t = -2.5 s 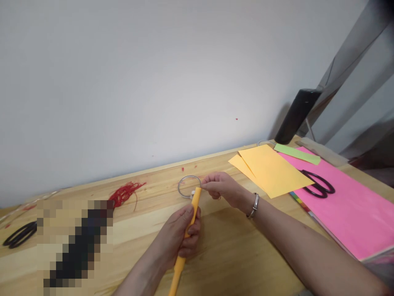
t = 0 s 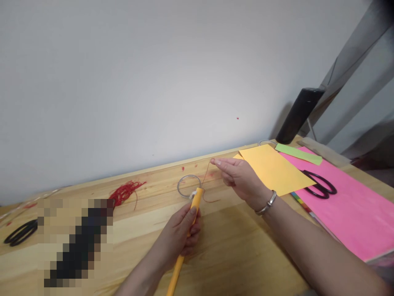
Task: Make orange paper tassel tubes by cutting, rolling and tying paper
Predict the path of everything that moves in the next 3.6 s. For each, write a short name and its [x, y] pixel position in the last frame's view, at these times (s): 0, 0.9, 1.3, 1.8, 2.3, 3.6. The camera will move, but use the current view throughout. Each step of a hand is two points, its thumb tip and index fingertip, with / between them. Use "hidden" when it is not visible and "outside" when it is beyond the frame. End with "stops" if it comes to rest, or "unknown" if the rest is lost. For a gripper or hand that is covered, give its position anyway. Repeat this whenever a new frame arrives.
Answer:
rolled orange paper tube: [185, 241] [184, 240] [185, 239] [169, 234] [164, 236] [165, 233]
thin orange string: [206, 175] [207, 200] [208, 200] [187, 196] [184, 200] [179, 209]
left hand: [200, 204]/[199, 218] [186, 200]/[197, 216] [193, 206]/[197, 216] [174, 211]/[172, 228] [169, 218]/[162, 241] [170, 207]/[177, 214]
right hand: [215, 161]/[210, 164] [187, 241]/[188, 244] [183, 258]/[193, 262] [201, 187]/[197, 176] [190, 199]/[194, 207] [187, 234]/[194, 248]

